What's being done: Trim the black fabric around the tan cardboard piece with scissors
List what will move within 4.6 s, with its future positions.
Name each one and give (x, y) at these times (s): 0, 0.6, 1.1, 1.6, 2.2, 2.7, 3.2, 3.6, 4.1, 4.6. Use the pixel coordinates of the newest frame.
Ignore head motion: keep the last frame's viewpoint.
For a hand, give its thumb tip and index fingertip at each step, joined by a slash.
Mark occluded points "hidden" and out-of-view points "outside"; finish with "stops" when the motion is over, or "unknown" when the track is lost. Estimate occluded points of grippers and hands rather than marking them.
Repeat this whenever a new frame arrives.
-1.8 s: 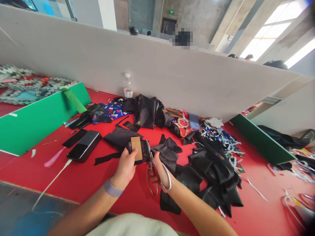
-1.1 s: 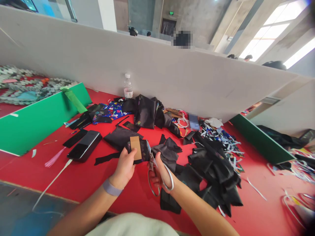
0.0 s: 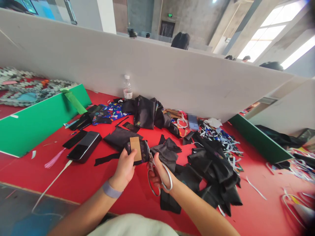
left hand: (139, 150)/(136, 143) (140, 150)/(137, 144) (141, 151)/(138, 145) (141, 151)/(138, 145) (141, 151)/(139, 145) (141, 153)/(139, 145) (142, 153)/(139, 145) (142, 154)/(139, 145) stops

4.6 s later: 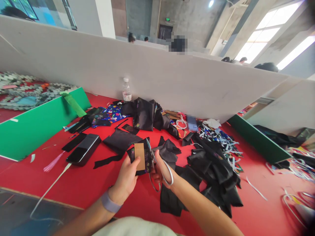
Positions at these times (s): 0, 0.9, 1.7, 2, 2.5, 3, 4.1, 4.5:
scissors with white-grey handles: (153, 159) (159, 156) (158, 165) stops
left hand: (142, 157)/(139, 148) (147, 151)/(145, 143) (145, 160)/(145, 152) stops
right hand: (157, 150)/(151, 167) (163, 149)/(158, 164) (162, 156)/(156, 172) (160, 156)/(154, 173) stops

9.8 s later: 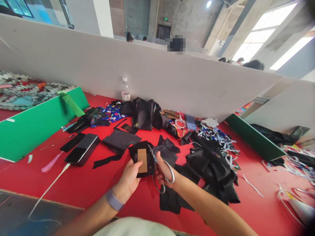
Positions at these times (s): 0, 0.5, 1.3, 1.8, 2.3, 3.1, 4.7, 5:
scissors with white-grey handles: (156, 162) (156, 161) (162, 171) (159, 133) (147, 139) (143, 138) (153, 128) (166, 141)
black fabric with tan cardboard piece: (142, 159) (142, 160) (140, 161) (137, 155) (135, 153) (137, 149) (137, 145) (136, 143)
left hand: (145, 162)/(144, 154) (144, 162)/(144, 154) (141, 163)/(143, 157) (137, 157)/(139, 152) (137, 154)/(139, 150) (135, 148)/(143, 142) (146, 148)/(144, 146) (145, 145)/(143, 144)
right hand: (159, 151)/(154, 169) (160, 150)/(153, 168) (164, 162)/(161, 178) (152, 135)/(154, 136) (147, 143)/(149, 140) (145, 147)/(142, 139) (150, 132)/(151, 129) (167, 140)/(165, 149)

